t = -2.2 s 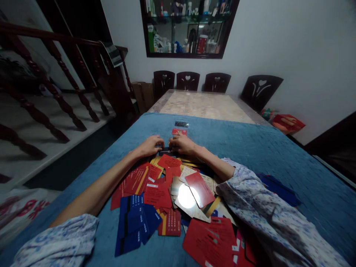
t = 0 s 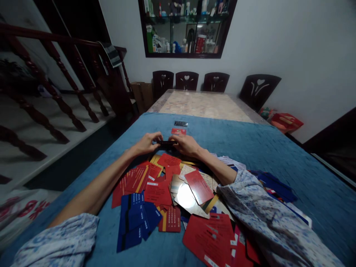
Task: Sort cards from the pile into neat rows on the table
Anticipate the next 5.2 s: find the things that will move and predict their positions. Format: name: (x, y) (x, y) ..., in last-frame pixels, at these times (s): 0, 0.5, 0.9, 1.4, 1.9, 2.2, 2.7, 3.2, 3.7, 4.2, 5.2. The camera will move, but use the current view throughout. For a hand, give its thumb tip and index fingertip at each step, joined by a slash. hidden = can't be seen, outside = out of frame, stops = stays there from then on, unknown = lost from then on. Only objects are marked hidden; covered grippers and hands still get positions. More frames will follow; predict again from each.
black card: (166, 144) (167, 143) (167, 141) (169, 136) (176, 130) (178, 125) (181, 122) stops
left hand: (159, 145)/(161, 143) (159, 149)/(162, 142) (160, 148)/(163, 139) (162, 143)/(166, 135) (169, 135)/(173, 128) (172, 131)/(175, 124) (175, 126)/(178, 121) (175, 126)/(178, 123) (175, 127)/(178, 124) (175, 127)/(178, 124) (171, 125)/(173, 123)
right hand: (175, 146)/(169, 141) (174, 150)/(168, 139) (173, 149)/(169, 136) (174, 144)/(173, 134) (182, 136)/(180, 128) (183, 132)/(182, 125) (186, 127)/(185, 122) stops

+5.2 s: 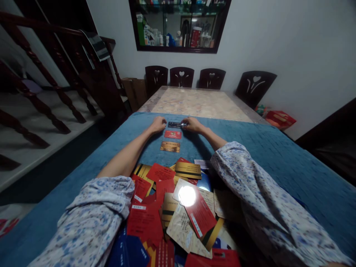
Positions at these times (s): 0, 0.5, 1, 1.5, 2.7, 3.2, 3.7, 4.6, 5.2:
gold card: (188, 169) (188, 169) (188, 169) (184, 168) (187, 164) (186, 158) (188, 155) (186, 153) (172, 143)
left hand: (164, 126)/(167, 124) (161, 127)/(163, 129) (165, 135)/(167, 137) (177, 158)/(181, 162) (176, 162)/(180, 165) (175, 158)/(187, 152) (178, 161)/(187, 152) (177, 159)/(183, 146) (164, 148)/(169, 137)
right hand: (184, 127)/(180, 124) (187, 126)/(184, 127) (194, 140)/(189, 142) (191, 163)/(189, 160) (195, 163)/(196, 170) (195, 157)/(186, 151) (196, 155)/(187, 151) (190, 161)/(187, 148) (180, 149)/(179, 143)

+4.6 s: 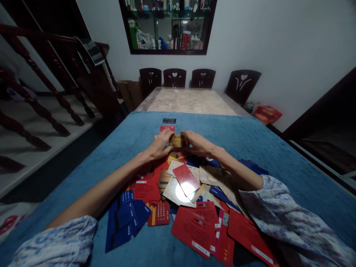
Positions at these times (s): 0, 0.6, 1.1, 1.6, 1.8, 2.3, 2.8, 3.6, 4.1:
gold card: (177, 141) (166, 134) (164, 136) (164, 137) (164, 138) (165, 138) (164, 139) stops
left hand: (171, 147)/(175, 137) (160, 140)/(164, 131) (157, 142)/(161, 136) (157, 142)/(160, 139) (157, 143)/(159, 141) (156, 142)/(160, 140) (157, 143)/(160, 139) (153, 159)/(158, 163) (150, 160)/(157, 157)
right hand: (182, 149)/(179, 138) (173, 140)/(172, 136) (171, 142)/(171, 139) (172, 142)/(172, 141) (172, 142)/(172, 141) (172, 142)/(172, 142) (172, 142)/(172, 141) (166, 151)/(162, 153) (159, 160)/(158, 158)

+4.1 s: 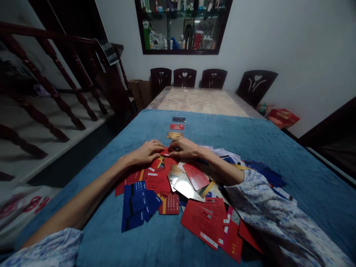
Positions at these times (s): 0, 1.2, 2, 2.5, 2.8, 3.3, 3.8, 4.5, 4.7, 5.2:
red card: (165, 153) (165, 143) (164, 143) (164, 143) (164, 142) (169, 136) (174, 128) (177, 124) stops
left hand: (160, 154)/(167, 153) (158, 143)/(164, 142) (157, 145)/(160, 143) (158, 145)/(158, 144) (158, 146)/(160, 142) (163, 142)/(165, 134) (166, 133)/(172, 125) (170, 128)/(173, 125) (170, 129)/(173, 128) (169, 130)/(172, 129)
right hand: (168, 155)/(168, 153) (172, 142)/(166, 140) (175, 148)/(169, 140) (175, 148)/(167, 141) (174, 148)/(168, 139) (175, 142)/(171, 133) (178, 134)/(178, 126) (182, 129)/(182, 127) (183, 130)/(182, 128) (183, 130)/(182, 130)

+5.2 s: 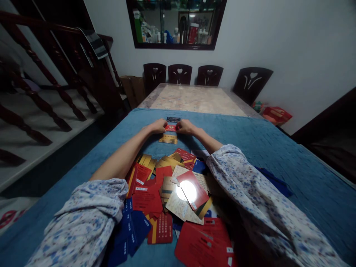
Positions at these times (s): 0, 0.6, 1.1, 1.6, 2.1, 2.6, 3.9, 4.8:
red card: (192, 189) (192, 189) (192, 189) (192, 188) (190, 174) (184, 162) (184, 153) (184, 149)
left hand: (163, 132)/(166, 130) (164, 131)/(168, 124) (172, 140)/(177, 139) (187, 178)/(195, 183) (181, 177)/(192, 172) (177, 168)/(182, 163) (173, 153)/(177, 153) (172, 154)/(183, 144)
right hand: (178, 132)/(176, 131) (177, 131)/(175, 128) (186, 135)/(181, 132) (191, 145)/(185, 144) (194, 154)/(188, 154) (192, 172)/(189, 165) (196, 153)/(191, 157) (193, 155)/(185, 143)

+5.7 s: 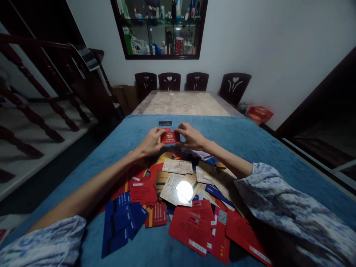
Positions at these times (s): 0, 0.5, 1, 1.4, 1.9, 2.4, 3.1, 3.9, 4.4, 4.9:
red card: (170, 137) (165, 128) (165, 128) (164, 129) stops
left hand: (164, 144)/(169, 133) (160, 134)/(163, 126) (158, 133)/(161, 131) (157, 134)/(160, 133) (157, 135)/(159, 133) (158, 135)/(159, 134) (156, 134)/(160, 129) (170, 153)/(174, 153) (172, 165)/(175, 172) (172, 164)/(177, 166)
right hand: (176, 144)/(173, 133) (171, 133)/(170, 128) (168, 133)/(170, 129) (168, 134)/(169, 132) (168, 134)/(168, 131) (168, 134)/(167, 131) (171, 135)/(167, 131) (182, 153)/(181, 155) (185, 164)/(183, 167) (186, 166)/(183, 164)

